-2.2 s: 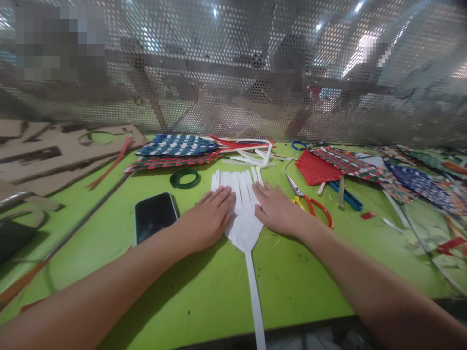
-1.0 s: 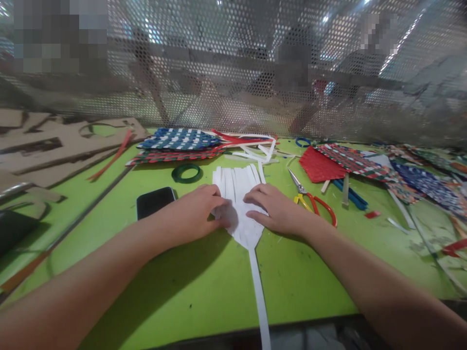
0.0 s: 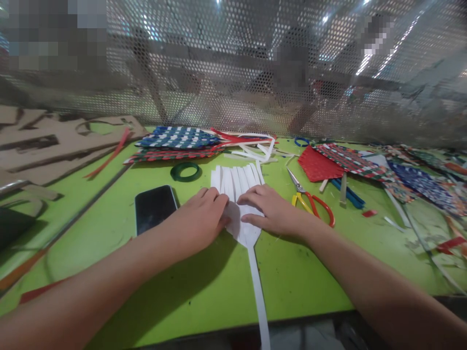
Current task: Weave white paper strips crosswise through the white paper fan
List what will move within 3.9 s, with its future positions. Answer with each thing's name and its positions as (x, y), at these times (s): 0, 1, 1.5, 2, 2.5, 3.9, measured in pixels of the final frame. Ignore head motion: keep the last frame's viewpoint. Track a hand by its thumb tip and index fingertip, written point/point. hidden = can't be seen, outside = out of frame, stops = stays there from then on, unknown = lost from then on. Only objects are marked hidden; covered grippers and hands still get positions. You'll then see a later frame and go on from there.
bent white paper strip: (270, 151) (270, 151) (270, 151) (270, 151) (270, 151) (262, 176)
left hand: (225, 216)/(225, 210) (225, 215)/(223, 217) (222, 216)/(226, 217) (237, 214)/(238, 194) (244, 222)/(240, 195) (237, 182)/(238, 187)
right hand: (243, 219)/(238, 206) (240, 221)/(238, 208) (241, 221)/(239, 208) (251, 204)/(246, 187) (251, 200)/(249, 182) (252, 198)/(238, 181)

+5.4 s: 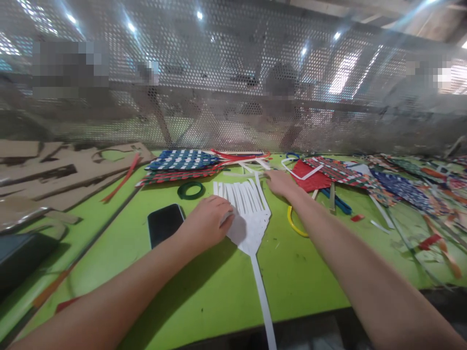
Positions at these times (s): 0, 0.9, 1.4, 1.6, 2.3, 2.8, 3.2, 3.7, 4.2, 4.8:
long white paper strip: (248, 162) (254, 169) (250, 153) (243, 176) (257, 240) (285, 247) (298, 242) (268, 203) (270, 199) (273, 202)
left hand: (234, 216)/(235, 216) (226, 205)/(225, 207) (226, 186)/(230, 184) (228, 188)/(231, 186) (238, 212)/(237, 220) (244, 226)/(256, 214) (249, 229)/(260, 214) (258, 251)/(266, 223) (260, 256)/(264, 227) (261, 255)/(263, 224)
right hand: (268, 180)/(263, 176) (270, 181)/(259, 175) (254, 178)/(242, 164) (243, 212)/(226, 198) (258, 202)/(258, 198) (248, 214)/(242, 209) (254, 216)/(247, 206) (274, 199)/(272, 199) (276, 198)/(270, 198) (264, 204)/(261, 205)

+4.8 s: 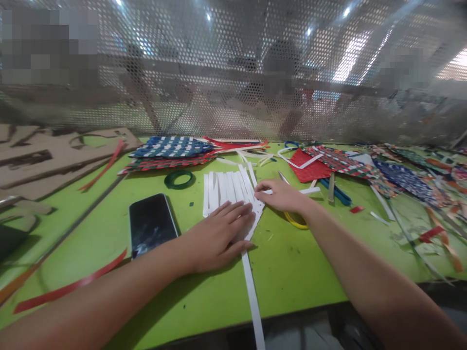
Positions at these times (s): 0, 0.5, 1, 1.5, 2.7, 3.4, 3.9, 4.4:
white paper fan: (234, 201) (234, 201) (234, 201) (236, 209) (236, 211) stops
left hand: (252, 248)/(256, 215) (255, 249)/(256, 214) (255, 247)/(257, 214) (251, 195)/(254, 200) (248, 180)/(248, 184) (243, 198)/(250, 195) (241, 198)/(250, 201) (240, 199)/(248, 195)
right hand: (258, 194)/(255, 196) (259, 196)/(259, 197) (258, 196)/(256, 192) (257, 196)/(252, 196) (256, 196)/(247, 189) (258, 191)/(251, 184) stops

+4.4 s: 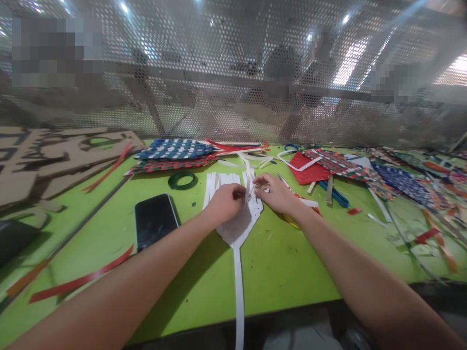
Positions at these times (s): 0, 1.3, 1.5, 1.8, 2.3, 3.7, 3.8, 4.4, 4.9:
white paper fan: (235, 213) (228, 215) (227, 215) (228, 216) (228, 216) (228, 216) (228, 216) (222, 220) (215, 220)
long white paper strip: (263, 192) (245, 198) (245, 199) (245, 198) (243, 197) (250, 188) (254, 180) (244, 179) (237, 160)
left hand: (241, 200)/(248, 196) (231, 190)/(234, 190) (233, 188)/(235, 188) (232, 196)/(234, 195) (228, 201)/(235, 201) (225, 202)/(230, 203) (224, 202)/(230, 201) (246, 186)/(241, 194) (204, 147)/(206, 166)
right hand: (256, 192)/(254, 184) (246, 205)/(235, 206) (246, 205)/(237, 208) (246, 205)/(234, 203) (246, 205)/(233, 202) (255, 190)/(254, 190) (260, 180)/(259, 180) (248, 185)/(239, 175) (257, 154)/(255, 164)

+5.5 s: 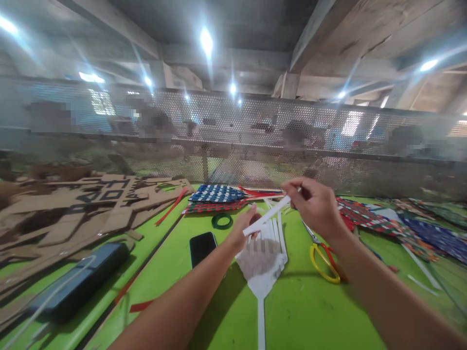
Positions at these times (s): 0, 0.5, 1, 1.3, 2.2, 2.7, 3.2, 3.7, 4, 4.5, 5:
long white paper strip: (268, 216) (286, 221) (282, 223) (285, 220) (282, 228) (272, 228) (279, 233) (283, 239) (277, 232) (278, 229) (290, 221)
left hand: (256, 204)/(263, 226) (260, 204)/(268, 226) (254, 201)/(252, 217) (260, 206)/(258, 219) (261, 213)/(260, 215) (269, 226)/(271, 227) (285, 240)/(280, 236) (272, 245)/(274, 245) (275, 237)/(271, 229) (275, 227)/(272, 234) (254, 205)/(251, 216)
right hand: (285, 186)/(283, 189) (292, 209)/(292, 212) (287, 226)/(282, 224) (290, 220)/(288, 224) (286, 230)/(282, 232) (288, 222)/(285, 217) (281, 237)/(281, 239) (292, 239)/(293, 243) (288, 233)/(286, 236) (283, 233)/(280, 232) (291, 221)/(287, 223)

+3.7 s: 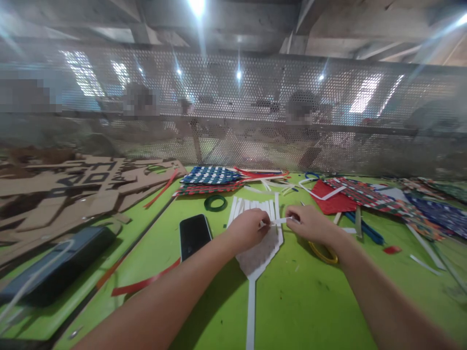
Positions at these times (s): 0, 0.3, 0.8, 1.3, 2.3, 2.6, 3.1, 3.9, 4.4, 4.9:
long white paper strip: (279, 222) (273, 214) (273, 211) (287, 203) (275, 212) (275, 214) (276, 166) (311, 138) (307, 146) (314, 147)
left hand: (267, 228)/(269, 228) (270, 220)/(267, 212) (270, 210)/(267, 217) (248, 186)/(244, 198) (274, 212)/(266, 220) (273, 211)/(267, 218) (242, 178)/(252, 192) (259, 193)/(261, 209) (260, 194)/(262, 209) unknown
right hand: (289, 222)/(289, 226) (284, 216)/(283, 219) (279, 215)/(276, 215) (288, 203)/(284, 206) (274, 216)/(265, 210) (277, 215)/(268, 211) (269, 165)/(272, 171) (326, 110)/(298, 145) (309, 134)/(289, 158) (322, 129)/(302, 156)

